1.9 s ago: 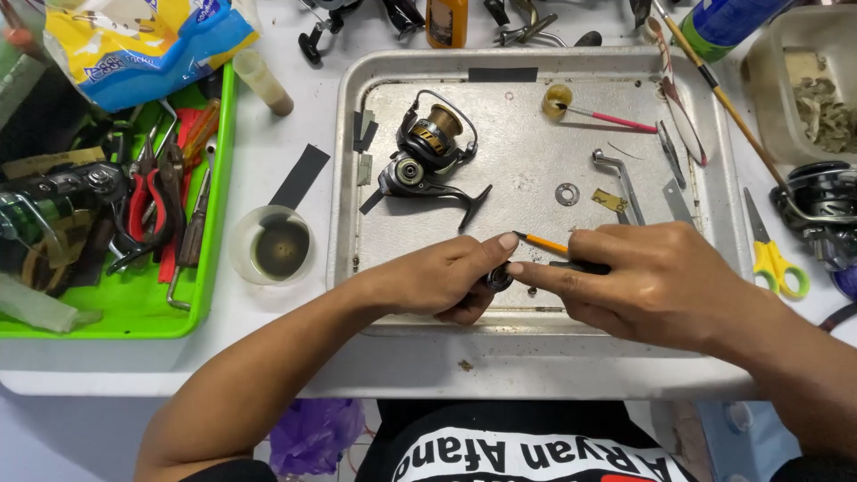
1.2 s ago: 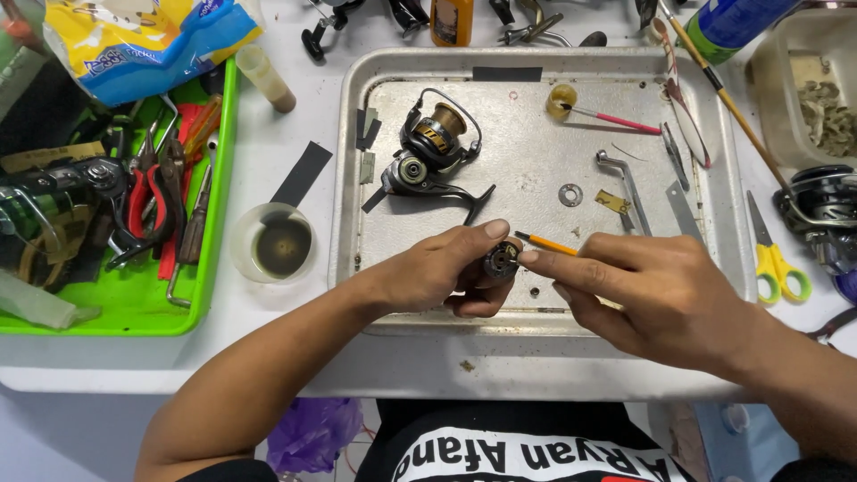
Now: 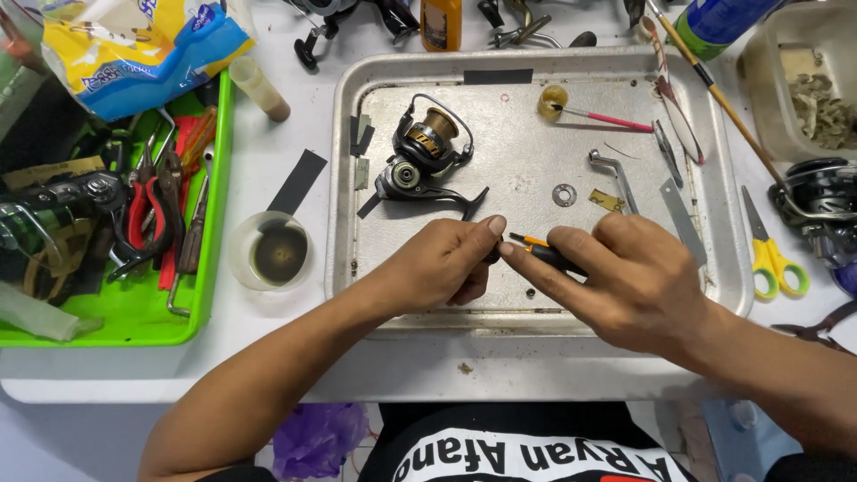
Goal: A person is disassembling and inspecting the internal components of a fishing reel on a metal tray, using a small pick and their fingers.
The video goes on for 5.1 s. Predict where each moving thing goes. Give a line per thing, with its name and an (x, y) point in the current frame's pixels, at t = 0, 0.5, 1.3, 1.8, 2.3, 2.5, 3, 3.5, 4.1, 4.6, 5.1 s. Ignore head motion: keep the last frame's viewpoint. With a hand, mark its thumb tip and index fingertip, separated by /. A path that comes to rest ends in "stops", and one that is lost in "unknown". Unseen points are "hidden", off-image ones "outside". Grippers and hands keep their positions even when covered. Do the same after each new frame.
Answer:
small dark round reel part: (494, 252) (495, 245) (496, 232) (499, 234) (502, 234) (506, 237) (492, 243) (497, 247) (512, 262) stops
orange and black pick tool: (552, 257) (558, 256) (567, 254) hidden hidden hidden (567, 249) (555, 262) (549, 268) (547, 274) (568, 270)
left hand: (505, 224)/(474, 281) (508, 234)/(488, 272) (485, 215)/(480, 256) (486, 216)/(495, 259) (494, 227)/(486, 259) (499, 226)/(488, 263) (485, 210)/(485, 276) (487, 216)/(494, 285) (517, 246)/(497, 282) (527, 269)/(504, 278) (514, 239)/(496, 278)
right hand: (552, 243)/(504, 246) (544, 250)/(513, 243) (552, 263)/(531, 233) (539, 262)/(517, 237) (543, 268)/(518, 240) (560, 261)/(519, 245) (558, 255)/(542, 228) (538, 266)/(532, 241) (531, 268)/(549, 265) (531, 278)/(557, 277) (537, 274)/(568, 279)

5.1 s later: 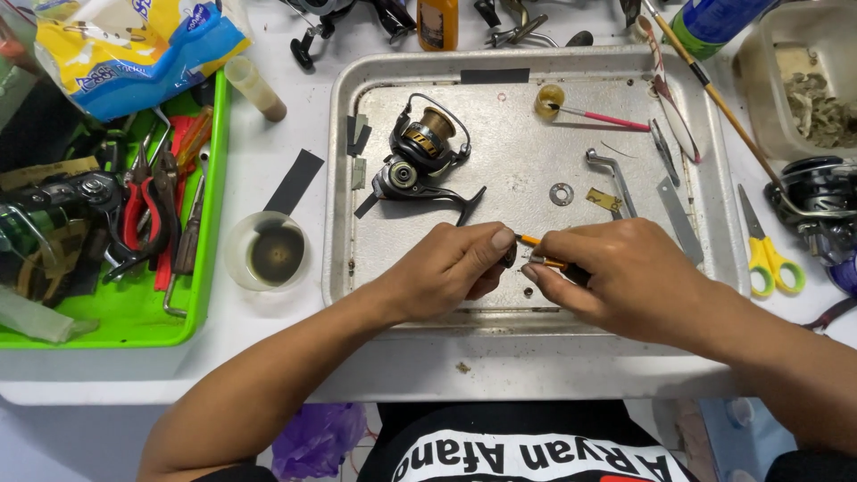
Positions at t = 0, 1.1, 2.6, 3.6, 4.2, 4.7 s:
small dark round reel part: (506, 256) (508, 272) (502, 281) (503, 269) stops
orange and black pick tool: (565, 269) (529, 270) hidden (521, 268) hidden hidden
left hand: (510, 239)/(493, 278) (509, 250)/(490, 291) (519, 244)/(484, 301) (511, 231)/(487, 286) (510, 236)/(499, 280) (511, 238)/(501, 279)
right hand: (534, 274)/(565, 278) (536, 276)/(555, 274) (514, 278)/(539, 275) (523, 269)/(550, 270) (528, 266)/(534, 256) (523, 261)/(542, 265)

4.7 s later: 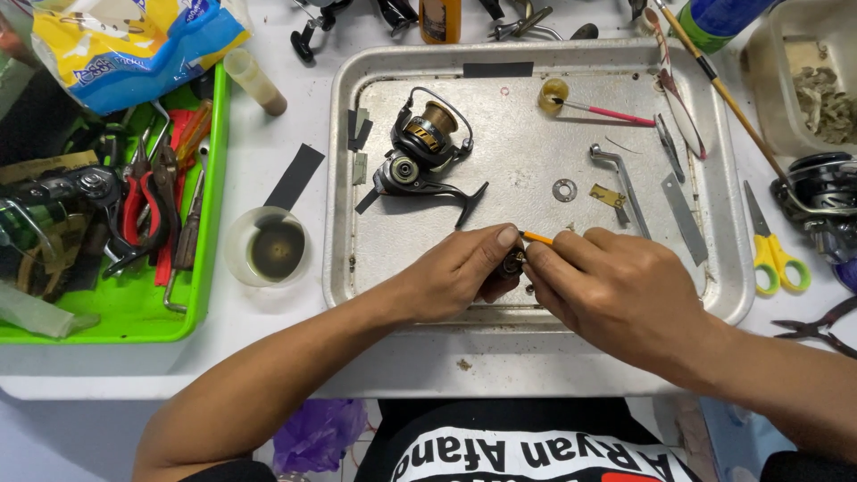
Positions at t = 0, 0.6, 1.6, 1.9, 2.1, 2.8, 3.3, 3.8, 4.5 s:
small dark round reel part: (510, 262) (511, 257) (509, 258) (510, 257) (509, 255) (511, 257) (516, 255) (519, 250) (522, 249)
left hand: (515, 235)/(504, 277) (511, 229)/(508, 273) (510, 226)/(497, 265) (511, 228)/(499, 266) (508, 226)/(509, 267) (514, 230)/(506, 271) (514, 231)/(512, 270) (516, 232)/(520, 262) (514, 231)/(529, 262)
right hand: (527, 259)/(546, 262) (531, 261)/(546, 254) (533, 260)/(542, 259) (530, 266)/(534, 251) (533, 265)/(533, 248) (529, 272)/(541, 269) (536, 275)/(537, 261) (536, 269)/(545, 263) (542, 265)/(553, 265)

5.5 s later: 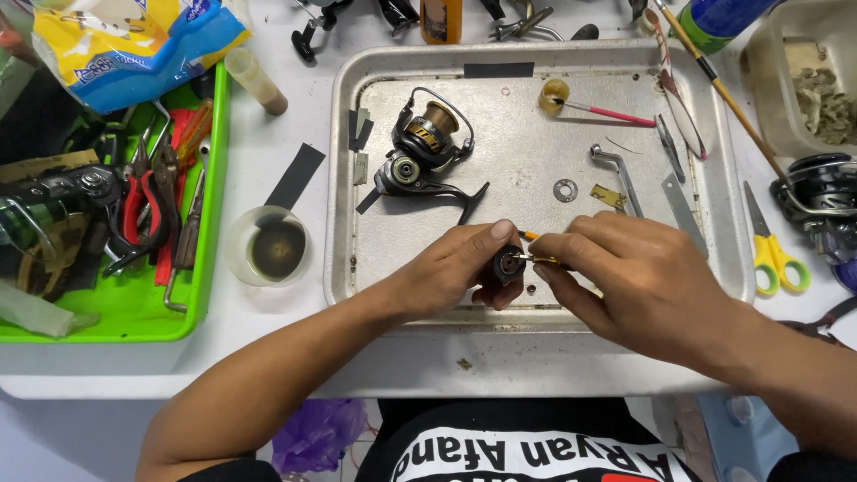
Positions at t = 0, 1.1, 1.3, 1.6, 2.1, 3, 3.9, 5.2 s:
small dark round reel part: (508, 262) (507, 247) (508, 250) (512, 252) (513, 257) (513, 257) (513, 251) (513, 246)
orange and black pick tool: (549, 260) (529, 251) (530, 252) (532, 257) hidden hidden hidden (532, 251)
left hand: (510, 225)/(516, 280) (499, 224)/(527, 256) (499, 227)/(534, 261) (500, 228)/(539, 261) (504, 231)/(536, 269) (503, 235)/(538, 266) (501, 225)/(533, 266) (504, 246)/(536, 247)

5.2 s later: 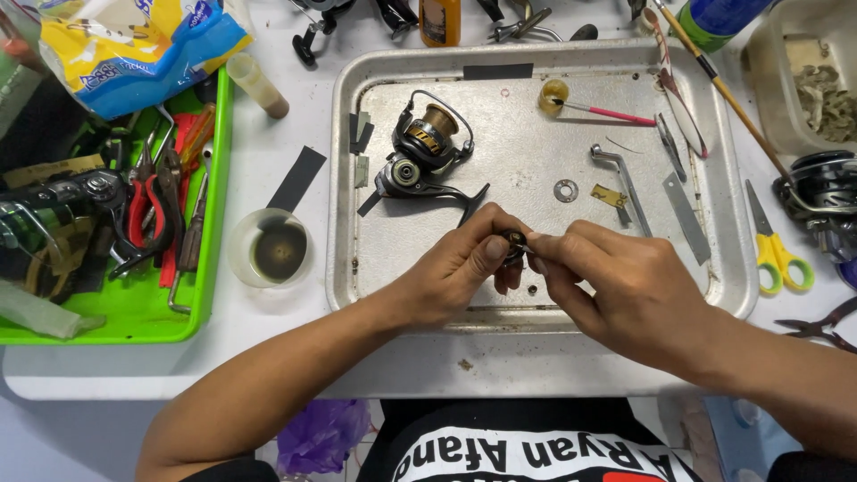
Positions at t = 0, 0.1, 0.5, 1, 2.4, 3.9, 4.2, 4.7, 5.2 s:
small dark round reel part: (512, 246) (515, 249) (504, 248) (497, 268) (495, 267) (517, 242) (514, 238) (519, 240) (516, 234)
orange and black pick tool: (530, 252) (534, 254) (565, 256) (537, 268) hidden (561, 245) (569, 248) (554, 248) hidden
left hand: (502, 246)/(534, 248) (508, 251)/(538, 252) (491, 223)/(523, 261) (496, 225)/(520, 290) (496, 223)/(474, 283) (501, 232)/(541, 248) (500, 230)/(535, 250) (506, 236)/(532, 251) (504, 230)/(522, 255)
right hand: (545, 262)/(535, 246) (541, 264)/(538, 249) (552, 260)/(540, 244) (540, 275)/(516, 243) (529, 279)/(500, 242) (519, 265)/(521, 210) (546, 248)/(552, 234) (542, 248)/(551, 239) (536, 252)/(533, 230)

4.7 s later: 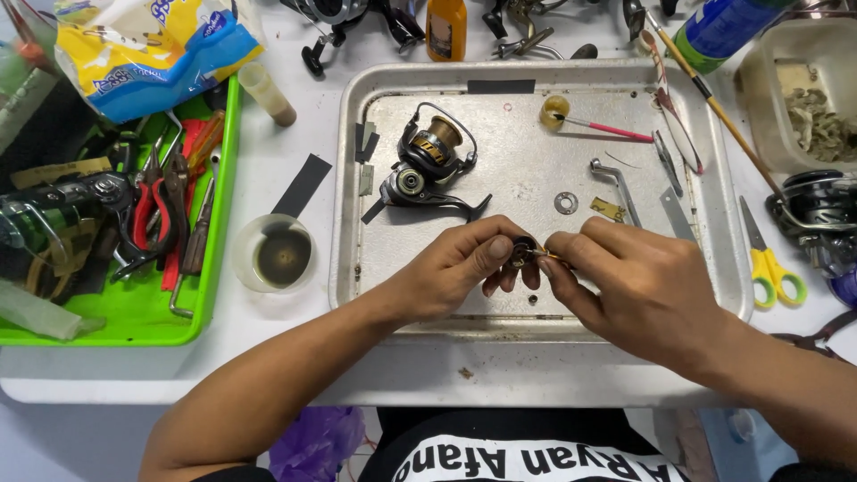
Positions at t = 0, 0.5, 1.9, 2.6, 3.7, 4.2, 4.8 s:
orange and black pick tool: (554, 258) hidden (538, 248) hidden hidden (565, 261) (549, 253)
left hand: (509, 245)/(534, 261) (507, 240)/(523, 265) (499, 219)/(527, 257) (513, 241)/(526, 266) (504, 230)/(525, 263) (502, 227)/(528, 258) (520, 252)/(524, 255)
right hand: (543, 258)/(552, 249) (537, 262)/(534, 241) (543, 244)/(549, 252) (537, 259)/(550, 263) (527, 255)/(536, 262) (539, 253)/(550, 265) (535, 256)/(563, 268)

